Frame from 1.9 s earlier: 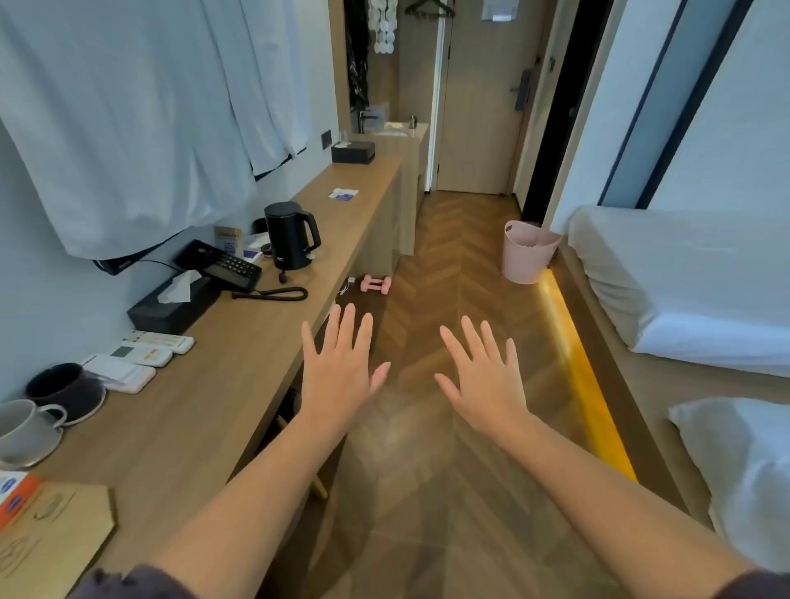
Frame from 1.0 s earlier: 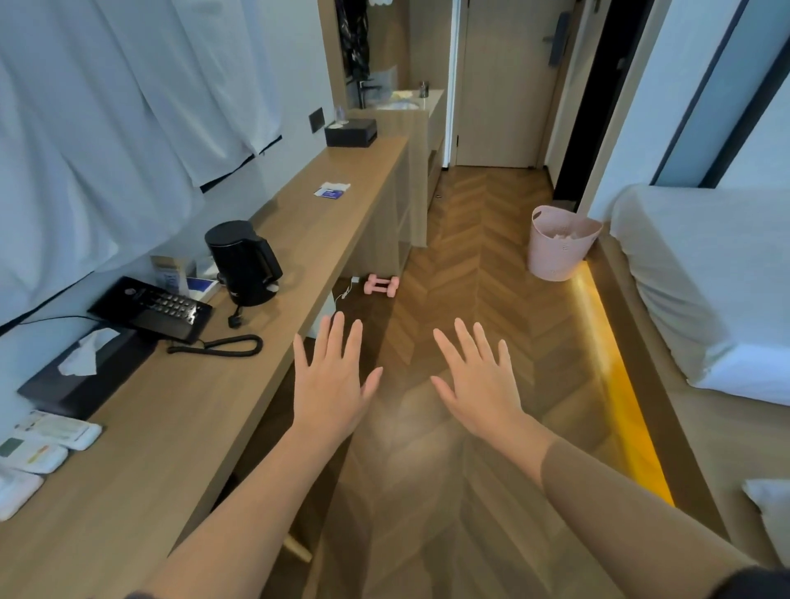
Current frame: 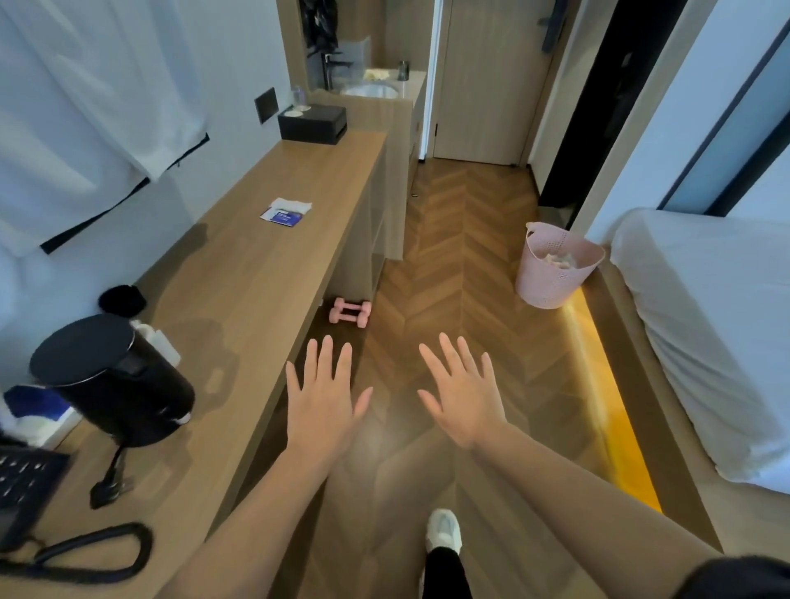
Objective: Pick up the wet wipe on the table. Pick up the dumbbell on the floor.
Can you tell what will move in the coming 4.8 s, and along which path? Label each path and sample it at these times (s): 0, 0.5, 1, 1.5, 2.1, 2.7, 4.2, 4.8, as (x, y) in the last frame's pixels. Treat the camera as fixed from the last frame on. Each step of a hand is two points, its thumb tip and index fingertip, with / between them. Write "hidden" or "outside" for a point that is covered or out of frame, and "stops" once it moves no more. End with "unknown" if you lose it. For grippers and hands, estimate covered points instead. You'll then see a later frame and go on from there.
white wet wipe: (291, 205) (291, 205) (291, 205) (291, 205) (289, 205) (311, 206) (382, 310) (380, 312)
left hand: (371, 385)/(344, 343) (388, 294)/(362, 273) (365, 247)/(344, 233) (323, 214)/(306, 208) (305, 214)/(285, 212) (314, 218)/(294, 212) (375, 319)/(364, 316) (371, 321)/(361, 314)
right hand: (420, 385)/(424, 341) (422, 288)/(418, 261) (393, 237)/(389, 216) (354, 200)/(345, 186) (301, 205)/(283, 200) (319, 204)/(313, 205) (381, 310)/(373, 309) (376, 311)/(369, 311)

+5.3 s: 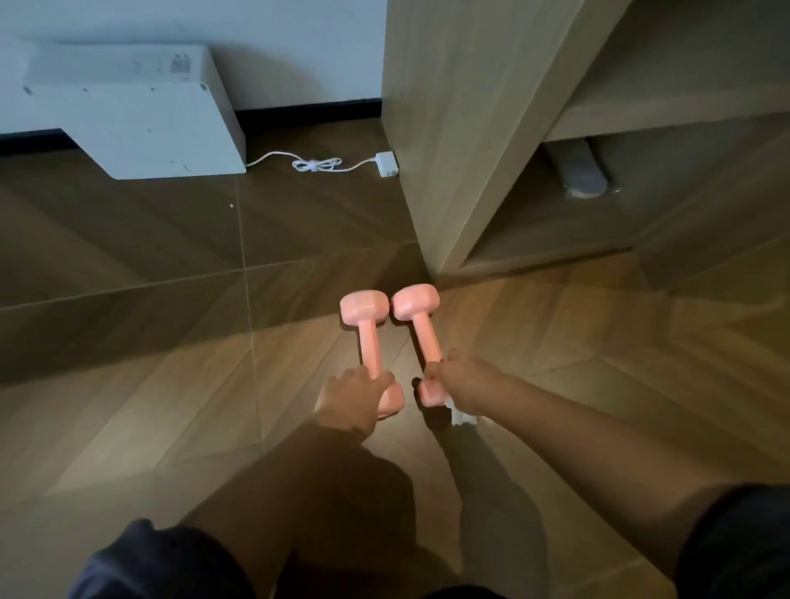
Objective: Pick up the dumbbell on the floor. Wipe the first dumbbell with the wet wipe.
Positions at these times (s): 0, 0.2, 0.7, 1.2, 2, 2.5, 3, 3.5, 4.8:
white wet wipe: (460, 415) (492, 469) (519, 504) (451, 433) (248, 408) (216, 438) (176, 487) (157, 479) (113, 497)
pink dumbbell: (370, 351) (368, 395) (356, 447) (352, 448) outside outside outside outside outside
pink dumbbell: (427, 342) (453, 399) (474, 456) (451, 477) stops
left hand: (374, 408)/(390, 374) (371, 457)/(381, 419) (350, 514)/(362, 474) (370, 424)/(365, 417) (158, 449)/(103, 519) (134, 455)/(88, 516) (133, 474)/(90, 533) (133, 493)/(75, 554) (147, 488)/(98, 569)
right hand: (427, 367)/(440, 368) (444, 421)/(459, 410) (464, 464)/(474, 450) (459, 410)/(443, 400) (233, 388)/(193, 343) (190, 376)/(132, 368) (131, 423)/(137, 332) (131, 425)/(119, 362) (85, 476)/(62, 371)

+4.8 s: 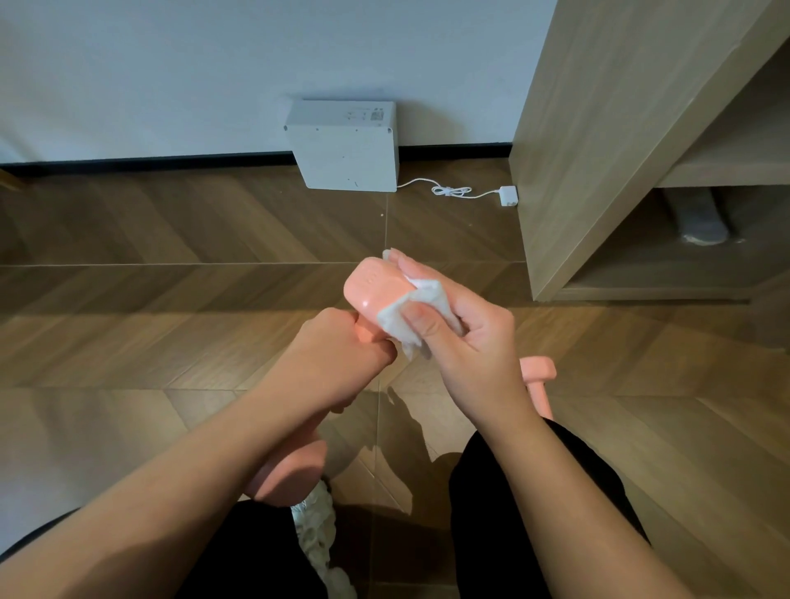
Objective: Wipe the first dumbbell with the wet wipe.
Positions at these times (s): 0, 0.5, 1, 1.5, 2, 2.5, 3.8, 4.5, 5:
white wet wipe: (417, 309) (432, 300) (455, 299) (448, 301) (431, 306) (432, 303) (408, 315) (416, 313) (398, 327)
pink dumbbell: (336, 380) (354, 373) (357, 365) (357, 356) (343, 353) (326, 346) (305, 265) (305, 249) (277, 252)
left hand: (388, 338)/(369, 365) (409, 336)/(398, 355) (401, 318)/(388, 344) (401, 314)/(380, 339) (401, 330)/(384, 350) (384, 321)/(368, 340) (319, 204)/(307, 236) (325, 203)/(306, 229) (302, 209)/(277, 238)
right hand: (406, 299)/(397, 259) (442, 279)/(409, 260) (446, 293)/(433, 295) (443, 296)/(437, 249) (434, 283)/(414, 251) (420, 299)/(409, 252) (396, 292)/(389, 265) (417, 304)/(376, 294) (383, 314)/(368, 260)

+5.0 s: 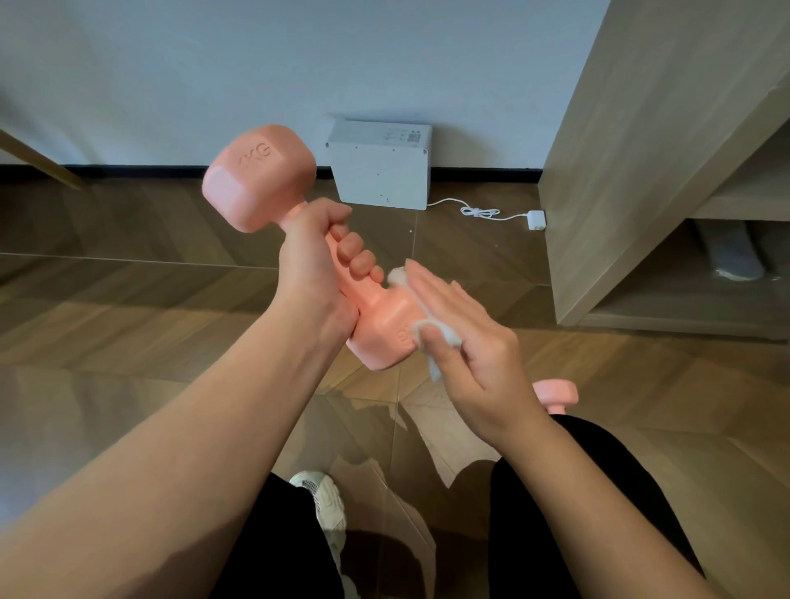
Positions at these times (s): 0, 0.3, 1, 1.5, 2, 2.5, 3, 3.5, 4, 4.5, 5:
white wet wipe: (434, 330) (432, 323) (431, 359) (425, 350) (426, 340) (408, 343) (425, 335) (465, 284) (386, 281) (402, 281) (403, 263)
pink dumbbell: (327, 253) (329, 249) (343, 276) (325, 270) (322, 264) (338, 259) (317, 266) (337, 269) (318, 268) (319, 260) (332, 253)
left hand: (352, 215)/(330, 240) (352, 206)/(329, 235) (343, 196)/(344, 237) (334, 211)/(322, 241) (330, 205)/(315, 235) (349, 187)/(345, 222) (320, 204)/(312, 233) (349, 210)/(336, 238) (326, 209)/(314, 237) (326, 200)/(315, 230) (332, 190)/(329, 221)
right hand: (421, 317)/(411, 265) (423, 314)/(413, 265) (380, 378)/(414, 282) (372, 384)/(411, 280) (366, 383)/(404, 273) (357, 373)/(395, 279) (391, 351)/(410, 270) (456, 287)/(461, 284) (373, 371)/(396, 278) (375, 370)/(414, 271) (357, 368)/(412, 259)

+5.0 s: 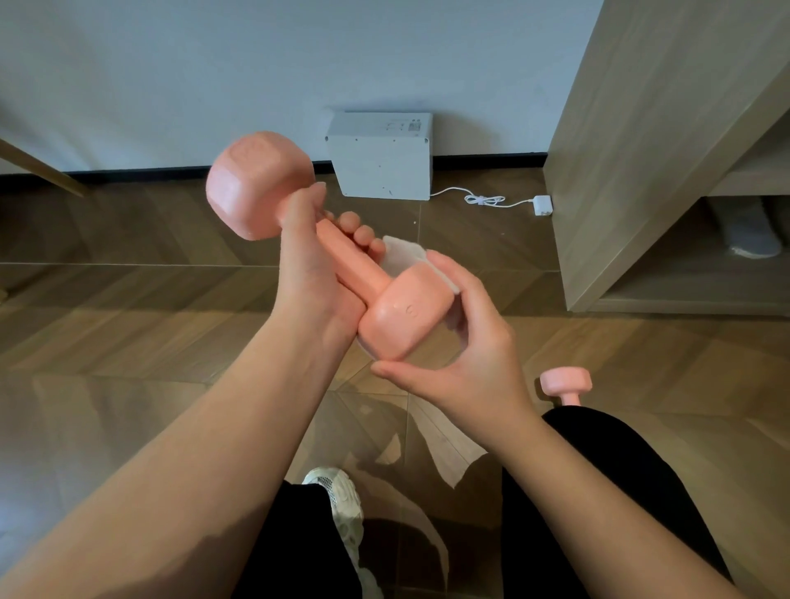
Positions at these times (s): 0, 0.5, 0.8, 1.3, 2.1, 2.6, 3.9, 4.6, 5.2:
white wet wipe: (411, 257) (389, 267) (397, 268) (399, 264) (445, 253) (405, 261) (442, 307) (458, 296) (415, 303)
pink dumbbell: (338, 249) (324, 268) (328, 260) (326, 262) (364, 245) (339, 271) (389, 307) (391, 287) (362, 298)
left hand: (335, 185)/(334, 217) (323, 204)/(332, 233) (332, 202)/(332, 227) (331, 205)/(318, 233) (375, 186)/(364, 216) (346, 227)/(329, 253) (405, 271)/(388, 292) (400, 236)/(397, 265) (381, 259)/(364, 276)
right hand: (370, 367)/(421, 252) (372, 363)/(390, 274) (369, 364)/(400, 266) (377, 357)/(404, 267) (433, 334)/(458, 238) (394, 356)/(401, 248) (431, 395)/(440, 293) (396, 399)/(441, 288) (394, 383)/(409, 291)

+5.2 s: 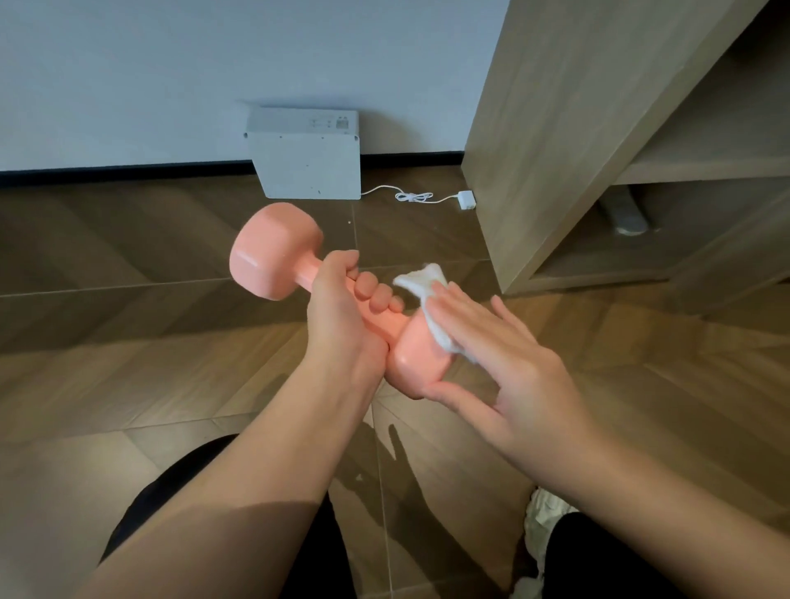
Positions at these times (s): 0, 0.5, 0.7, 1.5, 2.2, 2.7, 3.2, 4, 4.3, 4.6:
white wet wipe: (430, 296) (462, 320) (469, 332) (487, 315) (457, 302) (480, 314) (483, 318) (481, 330) (474, 323) (473, 327)
pink dumbbell: (352, 300) (366, 302) (369, 300) (390, 282) (378, 301) (368, 286) (377, 287) (382, 291) (380, 285) (375, 287)
left hand: (366, 257)/(352, 276) (388, 260)/(375, 284) (390, 258)/(375, 286) (400, 229)/(395, 260) (382, 243)/(379, 269) (372, 236)/(363, 264) (390, 240)/(376, 268) (394, 245)/(382, 265) (395, 248)/(379, 278) (392, 250)/(377, 280)
right hand: (419, 381)/(422, 285) (423, 413)/(428, 297) (425, 408)/(444, 299) (434, 403)/(462, 287) (421, 396)/(433, 302) (428, 398)/(446, 286) (434, 394)/(429, 322) (414, 403)/(451, 318) (420, 400)/(422, 324) (422, 396)/(433, 335)

